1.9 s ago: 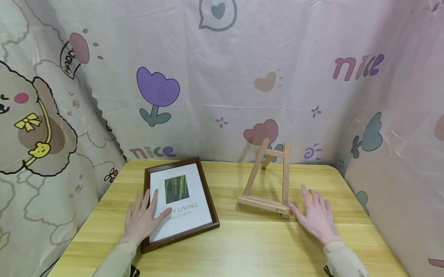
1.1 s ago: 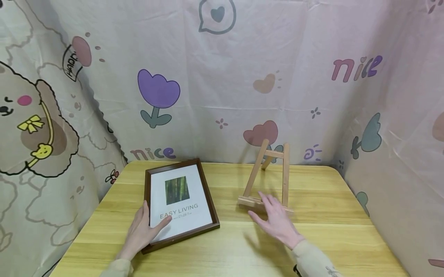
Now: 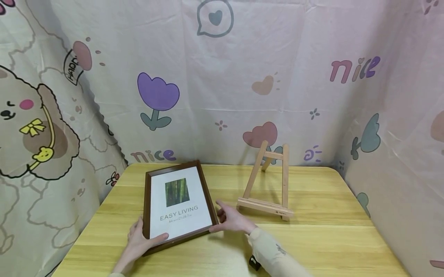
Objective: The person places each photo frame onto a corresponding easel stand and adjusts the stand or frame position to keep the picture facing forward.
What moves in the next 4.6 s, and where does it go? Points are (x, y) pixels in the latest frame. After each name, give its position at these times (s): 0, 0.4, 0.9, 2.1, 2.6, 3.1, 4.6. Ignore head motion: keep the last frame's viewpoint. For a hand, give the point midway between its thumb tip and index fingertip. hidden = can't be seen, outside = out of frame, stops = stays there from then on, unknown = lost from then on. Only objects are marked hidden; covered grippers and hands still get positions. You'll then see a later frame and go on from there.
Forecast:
right hand: (208, 217) (205, 219) (200, 222) (201, 219) stops

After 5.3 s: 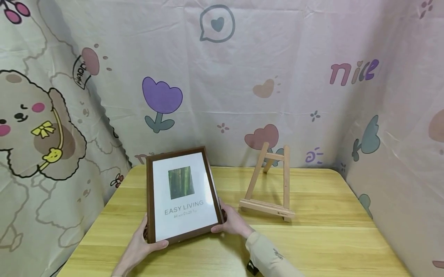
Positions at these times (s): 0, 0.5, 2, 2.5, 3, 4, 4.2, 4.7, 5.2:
brown wooden photo frame: (183, 196) (185, 189) (206, 171) (219, 167) (230, 164) (253, 162) (256, 161) (265, 161) (268, 161)
left hand: (150, 229) (152, 224) (175, 207) (186, 201) (197, 197) (218, 191) (222, 190) (230, 189) (233, 187)
right hand: (208, 215) (210, 212) (236, 204) (248, 202) (260, 201) (277, 201) (281, 200) (286, 201) (290, 203)

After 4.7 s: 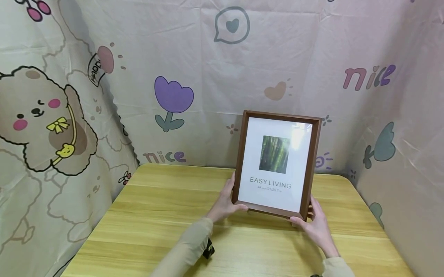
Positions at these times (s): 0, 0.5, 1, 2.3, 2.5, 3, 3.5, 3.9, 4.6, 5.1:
brown wooden photo frame: (275, 165) (278, 165) stops
left hand: (238, 191) (241, 189) (242, 188) (246, 190) (247, 191) (248, 192) (248, 192) (246, 192) stops

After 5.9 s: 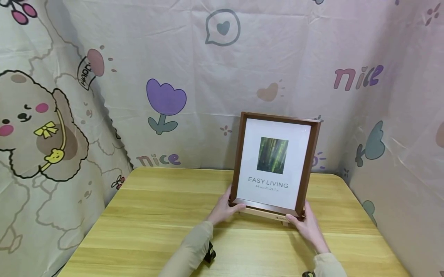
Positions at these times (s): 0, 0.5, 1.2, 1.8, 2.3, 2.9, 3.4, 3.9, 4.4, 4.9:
brown wooden photo frame: (272, 165) (269, 166) (265, 165) (262, 165) (259, 165) (255, 164) (252, 164) (249, 163) (246, 163) (244, 162)
small wooden easel stand: (264, 214) (262, 214) (259, 214) (256, 214) (254, 214) (251, 213) (249, 213) (246, 212) (244, 212) (242, 212)
left hand: (235, 195) (235, 194) (230, 195) (226, 195) (223, 195) (220, 195) (218, 195) (216, 195) (214, 195) (211, 196)
right hand: (290, 208) (288, 208) (284, 208) (281, 206) (279, 205) (275, 204) (273, 203) (270, 202) (268, 201) (266, 200)

